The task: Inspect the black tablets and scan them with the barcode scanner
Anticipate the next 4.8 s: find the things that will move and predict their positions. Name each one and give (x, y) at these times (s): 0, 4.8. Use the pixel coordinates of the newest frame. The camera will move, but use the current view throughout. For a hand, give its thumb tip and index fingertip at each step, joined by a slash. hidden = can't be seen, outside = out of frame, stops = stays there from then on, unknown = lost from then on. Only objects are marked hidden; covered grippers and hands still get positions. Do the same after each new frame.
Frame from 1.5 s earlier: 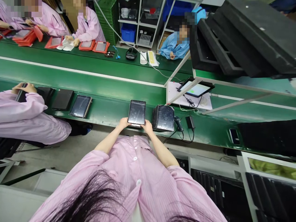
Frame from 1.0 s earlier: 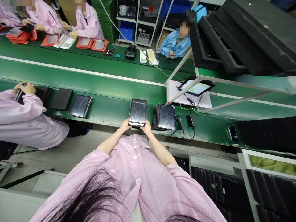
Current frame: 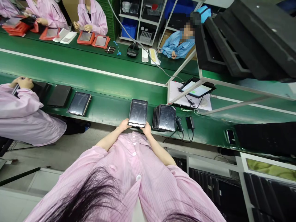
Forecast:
black barcode scanner: (179, 124) (149, 132)
left hand: (131, 127)/(131, 121) (119, 127)/(119, 130)
right hand: (141, 128)/(144, 121) (145, 136)/(145, 135)

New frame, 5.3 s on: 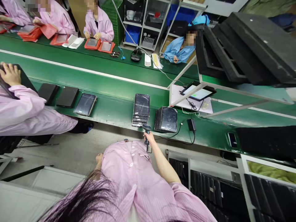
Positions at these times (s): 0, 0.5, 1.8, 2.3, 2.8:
black barcode scanner: (147, 131) (144, 131) (143, 126) stops
right hand: (144, 134)/(145, 133) (141, 134)/(142, 133) (140, 129)/(141, 129) (139, 127)/(140, 127) (139, 127)/(140, 126)

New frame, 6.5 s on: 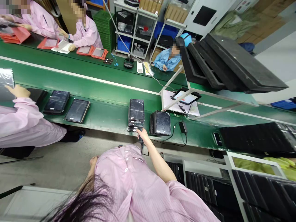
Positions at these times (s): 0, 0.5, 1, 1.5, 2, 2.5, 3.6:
black barcode scanner: (140, 129) (140, 128) (141, 129) (176, 125) stops
right hand: (136, 130)/(137, 131) (136, 128)/(137, 128) (137, 129)/(138, 129) (171, 129)/(172, 127) (173, 128)/(173, 128) (178, 125)/(180, 123) (140, 126)/(142, 121)

